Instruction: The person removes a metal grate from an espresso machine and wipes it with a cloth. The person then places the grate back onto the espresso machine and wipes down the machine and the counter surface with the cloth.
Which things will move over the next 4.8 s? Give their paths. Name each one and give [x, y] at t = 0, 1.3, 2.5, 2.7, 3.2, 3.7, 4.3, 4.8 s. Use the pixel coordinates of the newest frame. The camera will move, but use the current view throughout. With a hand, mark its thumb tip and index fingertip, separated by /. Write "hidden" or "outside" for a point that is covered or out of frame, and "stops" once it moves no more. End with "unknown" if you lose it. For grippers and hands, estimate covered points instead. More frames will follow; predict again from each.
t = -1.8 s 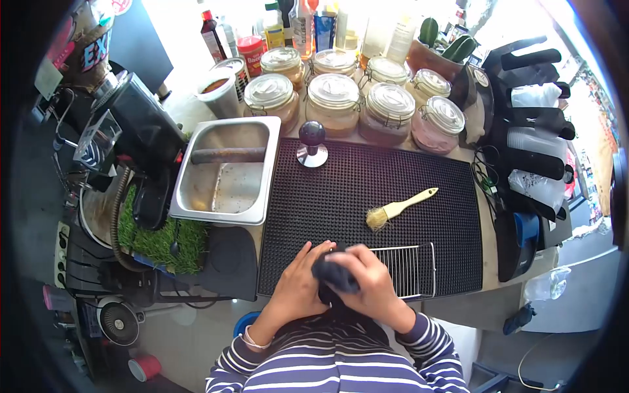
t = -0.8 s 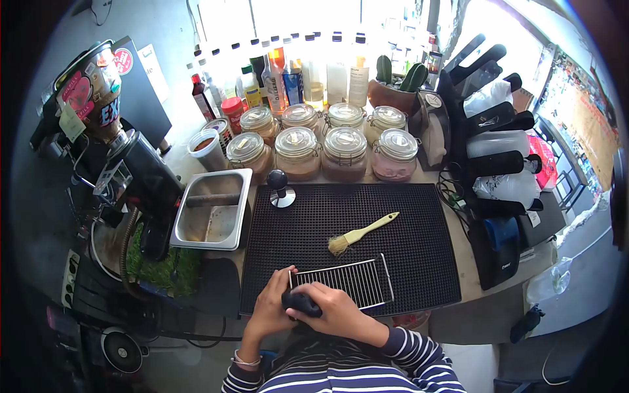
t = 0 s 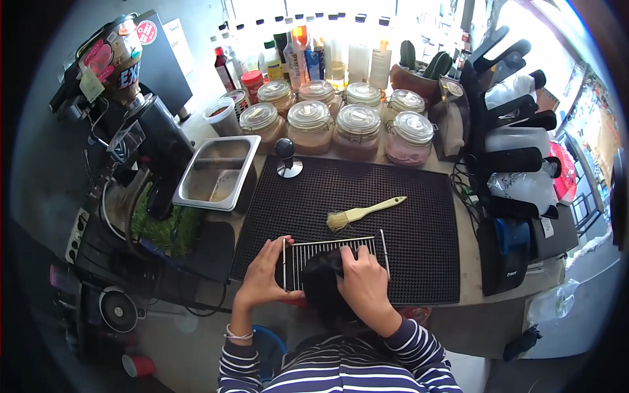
black cleaning cloth: [326, 283] [318, 262] [328, 263] [323, 266] [327, 274] [324, 274] [327, 280] [326, 281]
right hand: [340, 270]/[346, 258] [304, 284]/[293, 258] [299, 271]/[296, 254] [301, 287]/[296, 267] [320, 286]/[313, 262] [326, 276]/[319, 245] [332, 286]/[326, 257] [339, 273]/[334, 244]

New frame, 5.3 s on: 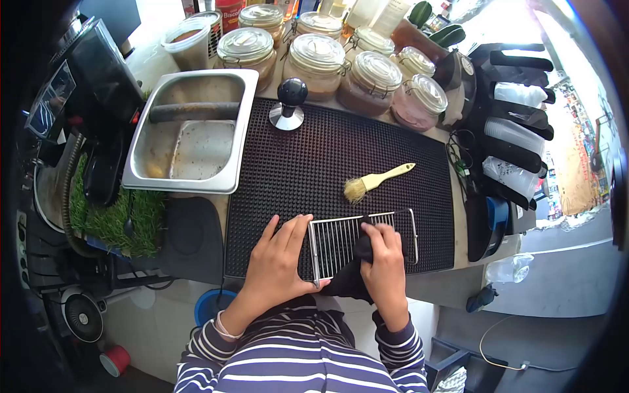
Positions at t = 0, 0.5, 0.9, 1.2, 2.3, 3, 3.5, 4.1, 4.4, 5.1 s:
metal wire grate: [361, 246] [360, 244] [363, 243] [363, 244] [360, 256] [364, 251] [392, 246] [383, 250] stops
black cleaning cloth: [356, 267] [360, 266] [363, 267] [363, 269] [419, 297] [409, 290] [406, 294] [384, 298] [371, 292] [378, 311]
left hand: [326, 281]/[308, 216] [326, 280]/[306, 216] [327, 281]/[306, 216] [327, 280]/[307, 216] [312, 294]/[354, 322] [330, 312]/[341, 315] [340, 289]/[344, 289] [353, 290]/[358, 221] [340, 273]/[348, 219] [340, 274]/[347, 219]
right hand: [370, 256]/[368, 225] [374, 256]/[372, 224] [376, 253]/[379, 223] [380, 253]/[380, 226] [455, 305]/[452, 287] [421, 296]/[423, 279] [400, 291]/[405, 271] [374, 299]/[383, 279] [364, 294]/[365, 288] [368, 317]/[391, 309]

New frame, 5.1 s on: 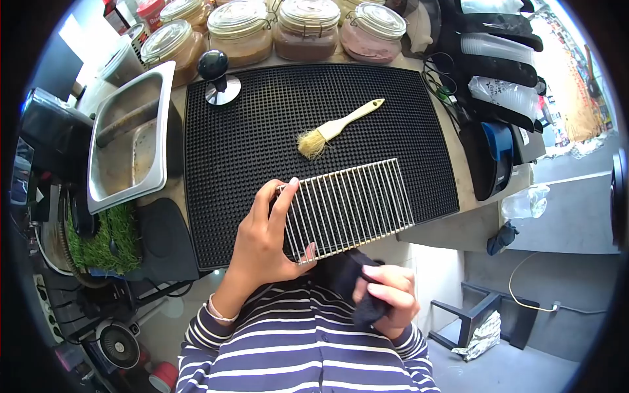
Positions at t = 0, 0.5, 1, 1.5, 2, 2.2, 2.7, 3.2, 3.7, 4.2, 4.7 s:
metal wire grate: [347, 209] [347, 210] [347, 213] [344, 219] [347, 216] [348, 215] [347, 217] [343, 211] [342, 211] [349, 217] [324, 251]
black cleaning cloth: [356, 285] [344, 276] [344, 282] [345, 283] [343, 283] [350, 286] [427, 203] [303, 227] [403, 227] [385, 234] [494, 224]
left hand: [311, 245]/[295, 180] [316, 241]/[295, 186] [313, 246]/[292, 191] [311, 253]/[292, 194] [310, 253]/[292, 195] [308, 254]/[290, 195] [315, 254]/[267, 182] [313, 258]/[263, 178] [306, 251]/[269, 182] [304, 248]/[283, 180] [287, 264]/[266, 212]
right hand: [349, 292]/[369, 282] [342, 268]/[349, 262] [335, 266]/[350, 269] [339, 272]/[350, 275] [332, 275]/[343, 273] [348, 284]/[361, 281] [401, 202]/[445, 130] [308, 243]/[293, 229] [436, 188]/[446, 187] [401, 212]/[412, 211] [478, 150]/[480, 124]

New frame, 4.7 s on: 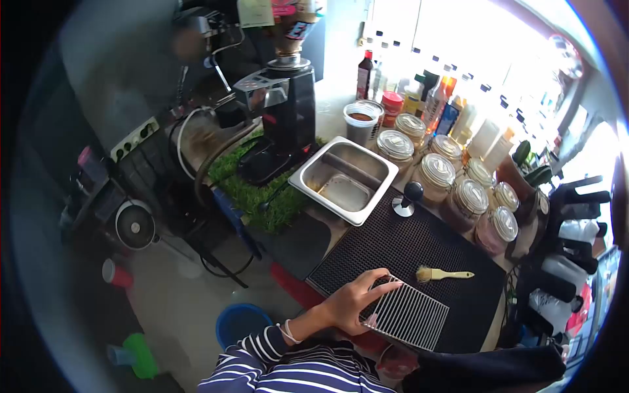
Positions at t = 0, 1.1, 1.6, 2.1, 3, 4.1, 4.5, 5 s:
metal wire grate: [408, 314] [381, 259] [373, 257] stops
black cleaning cloth: [486, 368] [441, 355] [350, 296] [208, 205] [171, 68] [201, 103] [202, 105] [167, 95]
left hand: [373, 314]/[399, 280] [353, 284]/[362, 235] [292, 307]/[311, 261] [197, 226]/[197, 189] [193, 100]/[189, 94] [195, 108]/[195, 94] [196, 100]/[196, 93] [201, 100]/[197, 93]
right hand: [502, 318]/[512, 308] [472, 338]/[483, 327] [425, 303]/[466, 288] [209, 233]/[244, 192] [174, 71]/[173, 52] [204, 86]/[203, 83] [207, 87]/[207, 83] [162, 109]/[158, 97]

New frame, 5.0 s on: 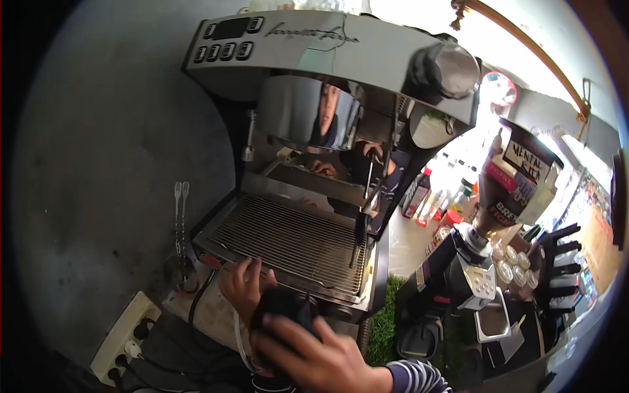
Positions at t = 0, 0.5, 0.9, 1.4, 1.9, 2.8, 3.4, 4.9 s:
black cleaning cloth: [283, 324] [317, 392] outside outside outside outside outside [395, 302]
left hand: [268, 273]/[259, 260] [288, 272]/[279, 262] [286, 272]/[287, 262] [295, 277]/[298, 267] [359, 238]/[353, 231] [358, 236]/[354, 231] [358, 233]/[354, 229] [306, 284]/[299, 273]
right hand: [292, 361]/[263, 341] outside outside outside outside outside outside [410, 298]/[403, 265]

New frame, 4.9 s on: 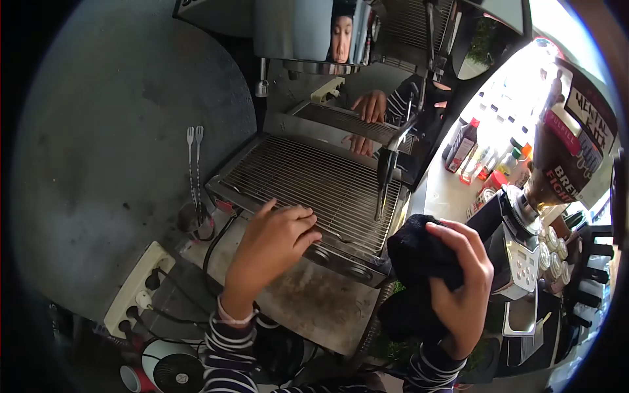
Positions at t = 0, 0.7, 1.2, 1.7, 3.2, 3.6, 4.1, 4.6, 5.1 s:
black cleaning cloth: [418, 275] [290, 218] [336, 240] [295, 222] [294, 223] [340, 239] [301, 218] [327, 228] [346, 242]
left hand: [318, 237]/[313, 223] [278, 225]/[276, 216] [277, 211]/[279, 207] [278, 213]/[277, 216] [274, 217]/[278, 215] [272, 215]/[278, 206] [275, 215]/[277, 215] [275, 215]/[279, 208] [270, 214]/[277, 206]
right hand: [437, 273]/[435, 227] [253, 175]/[256, 151] [331, 203]/[327, 178] [252, 166]/[236, 150] [260, 164]/[249, 154] [337, 183]/[333, 175] [265, 146]/[260, 138] [312, 165]/[310, 157] [347, 193]/[341, 183]

